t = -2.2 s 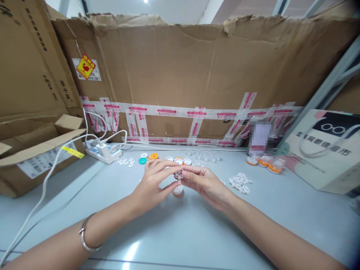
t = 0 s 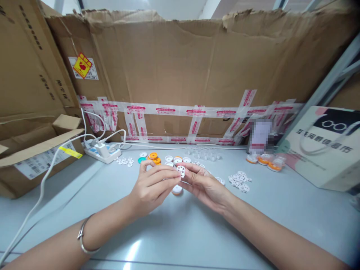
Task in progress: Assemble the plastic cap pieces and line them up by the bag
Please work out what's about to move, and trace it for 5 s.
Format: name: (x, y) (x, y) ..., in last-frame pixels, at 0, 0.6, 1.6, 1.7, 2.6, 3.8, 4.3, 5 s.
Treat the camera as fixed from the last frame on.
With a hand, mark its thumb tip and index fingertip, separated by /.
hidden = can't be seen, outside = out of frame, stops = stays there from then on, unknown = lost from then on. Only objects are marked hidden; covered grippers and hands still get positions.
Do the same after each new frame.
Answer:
left hand: (175, 180)/(183, 182) (176, 181)/(182, 182) (174, 180)/(181, 183) (174, 180)/(181, 184) (180, 188)/(183, 169) (179, 184)/(184, 168) (176, 181)/(180, 167) (176, 181)/(181, 167)
right hand: (185, 171)/(179, 164) (186, 171)/(179, 164) (184, 171)/(178, 164) (183, 171)/(178, 165) (184, 175)/(182, 165) (182, 172)/(180, 170) (235, 177)/(233, 173) (229, 174)/(228, 172)

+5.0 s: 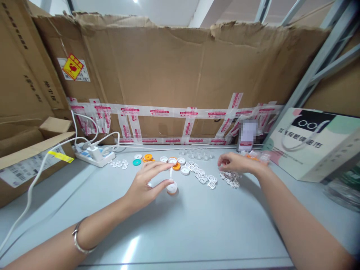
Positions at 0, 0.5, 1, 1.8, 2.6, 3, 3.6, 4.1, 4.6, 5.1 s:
white plastic basket holder: (171, 173) (171, 172) (178, 180) (174, 173) (175, 176) (175, 175) (174, 173) (174, 177) (177, 173) (172, 182)
white perforated plastic flap: (221, 167) (208, 169) (181, 174) (176, 172) (177, 175) (177, 175) (175, 173) (175, 177) (178, 173) hidden
left hand: (171, 180)/(175, 166) (171, 180)/(174, 165) (176, 188)/(182, 173) (175, 182)/(176, 167) (175, 182)/(179, 169) (174, 182)/(178, 170) (173, 180)/(179, 168) (175, 182)/(179, 169) (173, 198)/(170, 183) (174, 193)/(169, 186)
right hand: (220, 172)/(220, 170) (208, 171)/(210, 171) (178, 173)/(187, 171) (178, 167)/(175, 169) (178, 168)/(175, 170) (179, 168)/(174, 173) (175, 171)/(171, 170) (175, 172)/(169, 176) (176, 174)/(174, 172) (173, 183)/(167, 180)

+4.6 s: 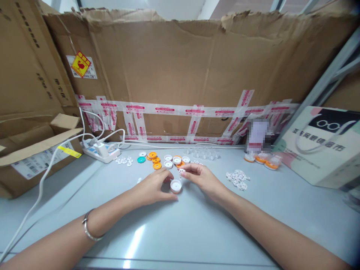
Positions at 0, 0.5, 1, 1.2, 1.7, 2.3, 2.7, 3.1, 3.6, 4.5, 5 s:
white plastic basket holder: (182, 173) (176, 181) (176, 182) (174, 183) (176, 181) (176, 168) (174, 164) (178, 165) stops
orange and white cap base: (176, 186) (175, 186) (175, 186) (174, 187) (175, 186) (176, 171) (172, 168) (175, 171) stops
clear plastic cup: hidden hidden hidden hidden hidden (220, 150) (220, 150) (188, 147) (180, 158) (178, 164) (179, 165)
left hand: (177, 197)/(174, 182) (179, 192)/(173, 185) (179, 192)/(174, 186) (177, 192)/(174, 187) (178, 191)/(176, 185) (179, 175)/(180, 168) (174, 170)/(179, 164) (176, 172)/(176, 162) (177, 173)/(176, 167) stops
right hand: (181, 173)/(179, 171) (177, 183)/(171, 179) (177, 184)/(171, 181) (177, 184)/(170, 182) (178, 182)/(173, 181) (217, 148)/(216, 143) (216, 150)/(218, 145) (190, 150)/(190, 141) (183, 162)/(181, 153) (181, 168)/(178, 159) (180, 168)/(181, 161)

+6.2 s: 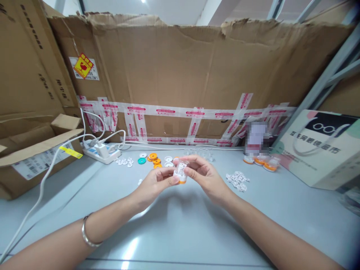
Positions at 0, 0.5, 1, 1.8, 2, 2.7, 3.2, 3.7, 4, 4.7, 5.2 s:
white plastic basket holder: (181, 169) (180, 170) (177, 166) (184, 181) (181, 169) (182, 172) (182, 175) (180, 168) (174, 161) (176, 163) (175, 164)
orange and white cap base: (180, 178) (180, 179) (175, 175) (180, 190) (179, 178) (178, 181) (179, 184) (179, 177) (173, 170) stops
clear plastic cup: (181, 168) (180, 168) (178, 164) (185, 180) (182, 167) (183, 170) (183, 173) (181, 167) (174, 159) (176, 161) (175, 162)
left hand: (180, 177)/(186, 173) (183, 179)/(186, 173) (180, 176)/(184, 169) (179, 187)/(190, 188) (180, 179)/(187, 174) (179, 179)/(187, 178) (180, 182)/(188, 180) (178, 175)/(184, 170) (173, 167)/(178, 162) (176, 171)/(176, 162) (179, 173)/(181, 166)
right hand: (184, 172)/(180, 161) (181, 181)/(176, 161) (178, 179)/(175, 159) (191, 178)/(193, 179) (186, 172)/(187, 162) (184, 170)/(181, 160) (184, 173)/(179, 164) (186, 164)/(184, 160) (189, 166)/(185, 151) (180, 173)/(177, 165) (179, 175)/(173, 167)

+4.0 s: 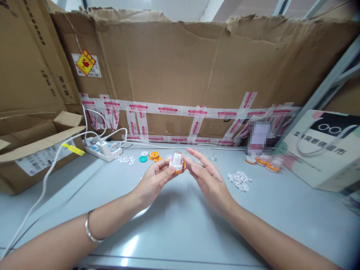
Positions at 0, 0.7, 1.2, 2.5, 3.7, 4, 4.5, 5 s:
orange and white cap base: (177, 168) (178, 168) (178, 170) (254, 161) stops
clear plastic cup: (177, 157) (179, 160) (178, 161) (257, 155) hidden hidden hidden hidden
left hand: (176, 166)/(181, 161) (179, 169)/(178, 161) (182, 172)/(184, 165) (175, 169)/(177, 160) (151, 161)/(152, 163) (184, 189)/(186, 191) (177, 176)/(179, 176) (159, 167)/(161, 171)
right hand: (193, 165)/(189, 149) (183, 171)/(180, 164) (182, 173)/(176, 166) (253, 157)/(257, 159) (242, 142)/(251, 139) (209, 155)/(210, 155) (199, 162)/(200, 165) (198, 165)/(197, 168)

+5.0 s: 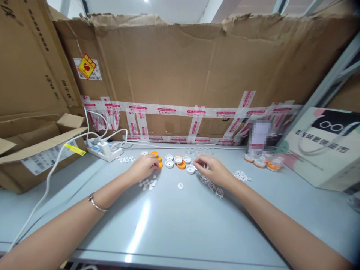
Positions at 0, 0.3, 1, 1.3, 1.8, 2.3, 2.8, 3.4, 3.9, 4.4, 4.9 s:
orange plastic cap: (159, 165) (171, 169) (182, 185) (181, 185) (177, 183) (177, 183) (177, 183) (178, 183) (177, 182) stops
small white plastic gear: hidden hidden hidden hidden hidden (132, 167) (175, 178) (177, 181) (177, 180) stops
left hand: (157, 167)/(160, 170) (167, 170)/(169, 174) (177, 183)/(180, 190) (174, 181)/(177, 186) (125, 174)/(127, 176) (128, 173)/(129, 175) (174, 179)/(174, 181) (177, 182)/(176, 183) (173, 180)/(173, 181) (170, 182)/(176, 184) (171, 182)/(177, 182)
right hand: (195, 164)/(194, 167) (195, 166)/(193, 168) (183, 191)/(181, 185) (183, 190)/(180, 185) (179, 189)/(177, 178) (179, 186)/(177, 179) (178, 188)/(176, 182) (178, 188)/(177, 183) (178, 186)/(177, 180) (179, 181)/(177, 176) (179, 181)/(176, 180)

